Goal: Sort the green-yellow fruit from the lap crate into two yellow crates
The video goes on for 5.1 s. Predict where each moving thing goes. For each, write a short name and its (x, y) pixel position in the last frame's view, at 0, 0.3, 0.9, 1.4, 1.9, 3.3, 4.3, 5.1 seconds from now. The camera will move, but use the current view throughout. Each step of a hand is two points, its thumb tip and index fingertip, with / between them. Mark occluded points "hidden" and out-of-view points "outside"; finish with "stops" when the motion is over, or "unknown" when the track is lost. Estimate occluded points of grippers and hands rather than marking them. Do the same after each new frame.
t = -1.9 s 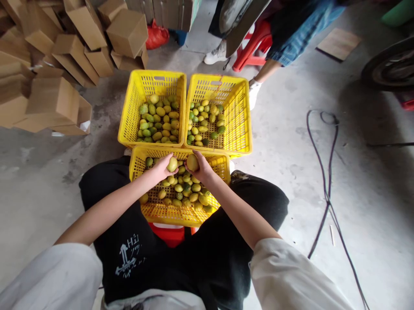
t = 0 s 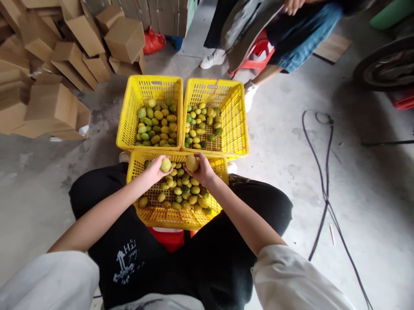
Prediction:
left hand: (166, 156)/(168, 156) (178, 155)/(174, 156) (172, 155)/(173, 157) (169, 155)/(173, 158) (176, 156)/(172, 157) (173, 154)/(171, 156) (175, 157)/(173, 158) (171, 156)/(167, 157)
right hand: (192, 152)/(191, 154) (191, 153)/(192, 154) (191, 153)/(190, 156) (192, 152)/(190, 154) (187, 153)/(189, 154) (183, 149)/(183, 152) (187, 155)/(185, 157) (186, 154)/(189, 156)

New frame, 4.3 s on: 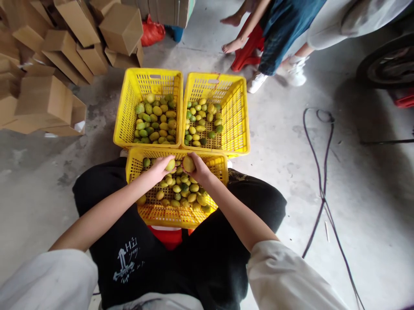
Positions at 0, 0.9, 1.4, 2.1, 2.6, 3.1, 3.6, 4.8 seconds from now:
yellow-green fruit: (170, 164) (167, 164) (168, 165) (168, 165) (167, 163) (167, 163) (168, 164) (154, 152)
left hand: (175, 156)/(172, 157) (170, 154)/(167, 155) (169, 158)/(171, 157) (169, 155)/(170, 157) (172, 153)/(169, 155) (166, 152)/(169, 156) (168, 155)/(170, 156) (156, 143)/(146, 138)

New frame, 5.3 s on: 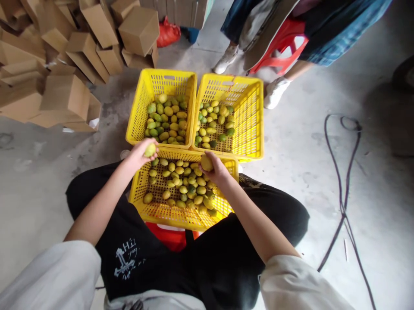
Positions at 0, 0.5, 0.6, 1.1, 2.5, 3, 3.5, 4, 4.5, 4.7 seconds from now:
yellow-green fruit: (149, 150) (173, 160) (173, 163) (175, 176) hidden hidden hidden hidden hidden hidden
dull yellow fruit: (206, 163) (200, 163) (200, 163) (196, 160) hidden hidden hidden hidden hidden hidden
pale yellow-green oval fruit: hidden hidden hidden hidden hidden hidden hidden hidden (167, 182) (168, 170)
yellow oval fruit: hidden hidden hidden hidden hidden hidden hidden hidden (177, 178) (182, 170)
left hand: (154, 142)/(155, 143) (174, 148)/(178, 155) (179, 150)/(179, 155) (180, 167)/(182, 171) unknown
right hand: (204, 152)/(206, 154) (197, 151)/(197, 153) (196, 151)/(196, 154) (199, 152)/(198, 152) (215, 171)/(217, 168) (194, 185)/(195, 182) (189, 196)/(187, 189) (182, 188)/(179, 185) (176, 176)/(175, 173) (182, 168)/(180, 165)

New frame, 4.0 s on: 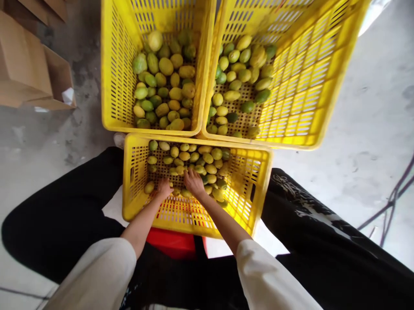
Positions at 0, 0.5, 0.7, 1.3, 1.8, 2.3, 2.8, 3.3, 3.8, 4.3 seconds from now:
pale yellow-green oval fruit: hidden (167, 173) (166, 166) (174, 157) (178, 162) (172, 160) (170, 158) (176, 160) (171, 160) (164, 151)
yellow oval fruit: hidden (180, 167) (185, 164) (229, 170) (221, 166) (218, 162) (220, 162) (218, 161) (218, 164) (223, 161)
left hand: (172, 190)/(171, 181) (171, 170)/(172, 170) (174, 163)/(174, 163) (181, 141)/(185, 146) (189, 143)/(185, 150) (177, 139)/(182, 151) (171, 136)/(175, 149) (185, 142)/(182, 148) (181, 138)/(178, 149) (167, 130)/(168, 138)
right hand: (186, 177)/(184, 172) (178, 166)/(178, 162) (184, 163)/(182, 158) (222, 147)/(220, 159) (212, 147)/(217, 151) (211, 142)/(214, 147) (216, 144)/(215, 150) (215, 143)/(218, 148) (211, 141)/(214, 149) (221, 144)/(224, 149)

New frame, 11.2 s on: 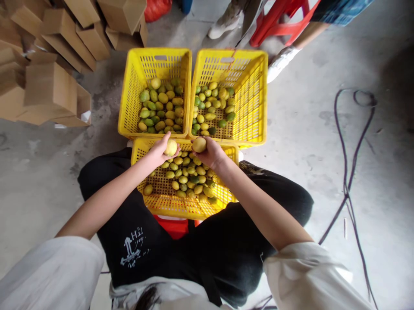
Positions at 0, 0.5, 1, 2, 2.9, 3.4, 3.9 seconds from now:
right hand: (200, 137)/(198, 136) (198, 134)/(199, 135) (194, 135)/(197, 135) (197, 132)/(197, 134) (195, 128)/(196, 132) (195, 134)/(195, 134) (198, 131)/(195, 133)

